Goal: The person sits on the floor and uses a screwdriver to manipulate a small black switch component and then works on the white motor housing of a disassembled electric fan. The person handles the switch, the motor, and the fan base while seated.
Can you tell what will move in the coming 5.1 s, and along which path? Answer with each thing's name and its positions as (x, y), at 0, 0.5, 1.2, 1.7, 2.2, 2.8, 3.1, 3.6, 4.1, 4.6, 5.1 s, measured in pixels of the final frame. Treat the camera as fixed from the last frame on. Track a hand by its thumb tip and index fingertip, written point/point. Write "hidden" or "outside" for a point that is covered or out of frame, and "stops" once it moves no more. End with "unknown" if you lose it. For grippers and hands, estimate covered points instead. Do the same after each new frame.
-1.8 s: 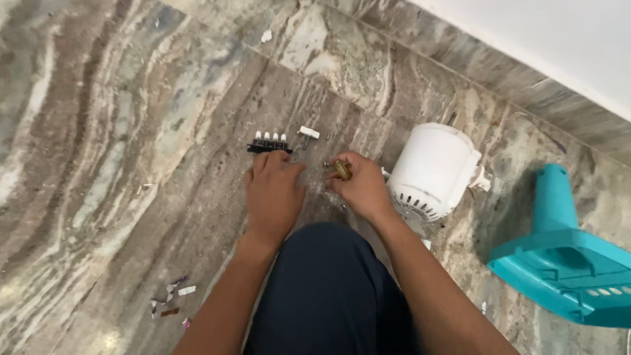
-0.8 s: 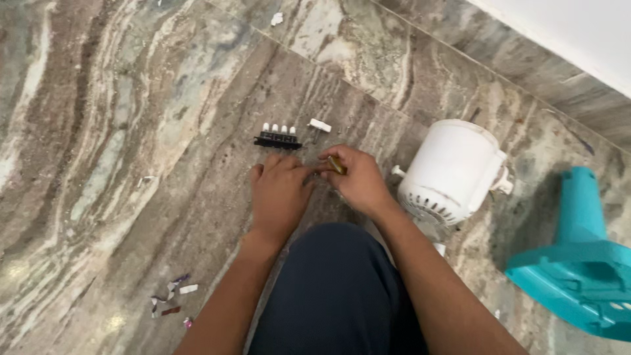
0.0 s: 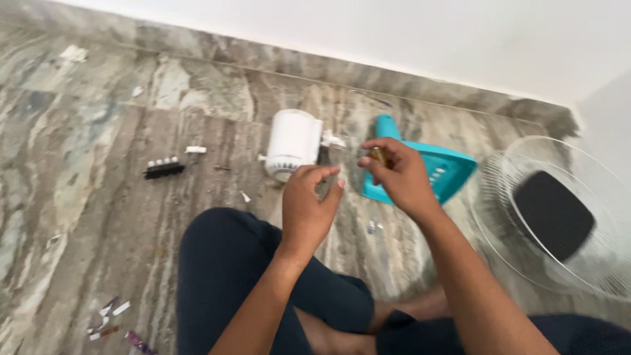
yellow-handled screwdriver: (381, 158) (424, 216) (395, 222) (350, 204) (327, 168) (161, 195) (156, 181) (193, 168) (183, 173) (268, 114) (471, 139)
white cylindrical capacitor: (323, 204) (336, 212) (316, 198) (319, 198) (292, 154) (126, 187) (117, 187) (132, 179) stops
left hand: (341, 182)/(337, 171) (354, 220)/(353, 210) (327, 203)/(323, 192) (327, 204)/(316, 192) (300, 155)/(288, 141) (124, 192)/(106, 174) (124, 190)/(100, 173) (187, 201)/(172, 187) (171, 200)/(174, 199) (232, 142)/(221, 125) (411, 143)/(412, 130)
right hand: (365, 161)/(363, 149) (415, 201)/(415, 190) (386, 221)/(383, 210) (338, 204)/(337, 197) (310, 159)/(303, 156) (136, 186)/(134, 180) (142, 187)/(141, 183) (187, 175)/(189, 176) (176, 174)/(184, 178) (254, 102)/(248, 102) (457, 134)/(451, 130)

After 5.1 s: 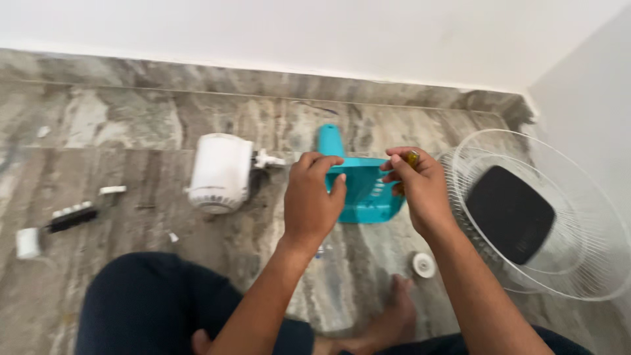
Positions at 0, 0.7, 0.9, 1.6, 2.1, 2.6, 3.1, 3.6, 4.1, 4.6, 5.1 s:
yellow-handled screwdriver: (410, 162) (444, 201) (457, 197) (449, 208) (435, 215) (421, 214) (426, 198) (396, 219) (433, 184) (453, 177) (435, 197)
teal fan base: (355, 182) (366, 202) (371, 195) (370, 192) (364, 191) (358, 195) (366, 198) (372, 190) (397, 137) (407, 135) (408, 139)
left hand: (341, 177)/(340, 162) (343, 191)/(349, 184) (350, 208)/(365, 187) (386, 230)/(382, 198) (363, 232)/(369, 204) (344, 233)/(356, 213) (363, 202)/(347, 177) (385, 170)/(376, 132) (413, 108)/(395, 82) (410, 120)/(399, 92) (286, 226)/(279, 212)
right hand: (395, 158)/(389, 153) (434, 182)/(427, 182) (439, 182)/(438, 190) (440, 198)/(444, 192) (420, 214)/(421, 202) (411, 225)/(407, 211) (412, 201)/(410, 190) (389, 225)/(387, 219) (421, 174)/(420, 165) (456, 157)/(452, 146) (428, 177)/(420, 166)

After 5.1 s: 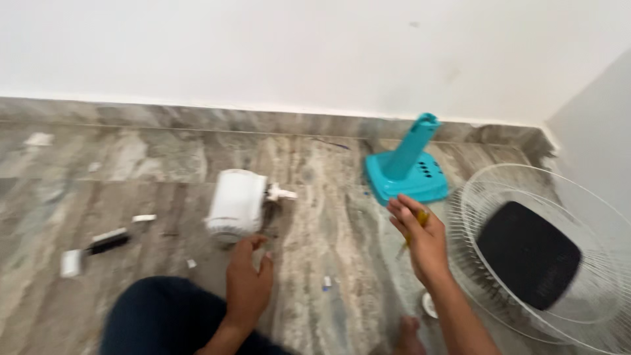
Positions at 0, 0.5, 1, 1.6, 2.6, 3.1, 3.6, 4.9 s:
yellow-handled screwdriver: (415, 227) (346, 265) (264, 235) (291, 231) (344, 274) (345, 283) (366, 280) (217, 182)
white fan motor housing: (238, 204) (238, 204) (230, 196) (260, 210) (313, 233) (300, 238) (297, 234) (269, 221)
white plastic neck joint: (279, 193) (279, 193) (279, 193) (305, 203) (367, 237) (358, 251) (372, 255) (206, 172)
left hand: (269, 252)/(264, 239) (223, 228)/(207, 217) (231, 209)/(201, 206) (259, 228)/(240, 219) (295, 274)/(277, 224) (290, 278)/(273, 233) (287, 274)/(262, 227) (197, 162)/(197, 159)
right hand: (406, 208)/(402, 195) (327, 257)/(323, 244) (247, 225)/(253, 208) (277, 226)/(280, 210) (351, 249)/(342, 241) (348, 268)/(342, 252) (388, 242)/(365, 239) (203, 184)/(206, 173)

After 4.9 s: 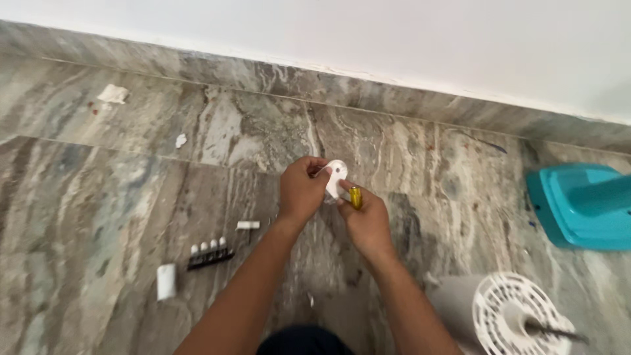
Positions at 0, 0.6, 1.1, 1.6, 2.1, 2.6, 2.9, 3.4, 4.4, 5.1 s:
yellow-handled screwdriver: (356, 199) (347, 174) (600, 320) outside (600, 319) (605, 329) (604, 333) (605, 339) (623, 346) (621, 347)
white fan motor housing: (493, 314) (493, 314) (493, 314) (518, 324) (535, 334) (541, 341) (543, 341) (544, 342) (552, 349) (548, 344)
white plastic neck joint: (335, 179) (315, 156) (307, 161) stops
left hand: (330, 166)/(326, 160) (319, 144)/(306, 135) (448, 204)/(437, 186) (520, 325)/(503, 302) (538, 332)/(530, 290) (538, 339)/(533, 318) (542, 342)/(537, 320) (544, 342)/(540, 323) (554, 354)/(546, 336) (546, 344)/(538, 328)
right hand: (339, 200)/(340, 182) (332, 176)/(331, 150) (548, 296)/(529, 258) outside (604, 326)/(597, 307) (604, 334)/(611, 317) (593, 334)/(602, 318) (593, 339)/(604, 325) outside outside

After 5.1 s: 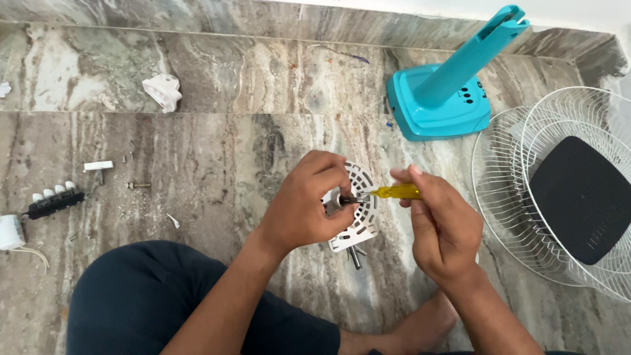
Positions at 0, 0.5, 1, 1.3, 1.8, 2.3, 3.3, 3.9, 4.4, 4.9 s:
right hand: (412, 199)/(410, 171) (413, 199)/(412, 174) (394, 205)/(415, 190) (404, 200)/(418, 180) (409, 197)/(431, 178) (406, 196)/(419, 178) (408, 193)/(419, 179) (411, 194)/(419, 181) (417, 193)/(428, 177) (413, 191)/(419, 177)

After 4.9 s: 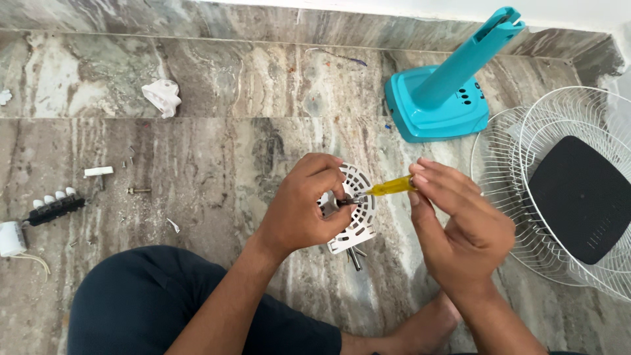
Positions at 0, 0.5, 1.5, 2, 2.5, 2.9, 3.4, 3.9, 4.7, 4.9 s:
left hand: (350, 208)/(338, 199) (350, 207)/(338, 198) (348, 207)/(336, 198) (349, 206)/(337, 196) (348, 207)/(337, 198) (349, 206)/(337, 198) (348, 207)/(336, 199) (349, 205)/(343, 200) (345, 197)/(349, 180) (349, 199)/(348, 184)
right hand: (409, 193)/(415, 179) (406, 201)/(422, 193) (398, 206)/(412, 197) (398, 210)/(413, 196) (402, 205)/(412, 194) (402, 207)/(414, 191) (402, 204)/(414, 193) (417, 196)/(426, 181) (416, 200)/(423, 187) (415, 203)/(424, 188)

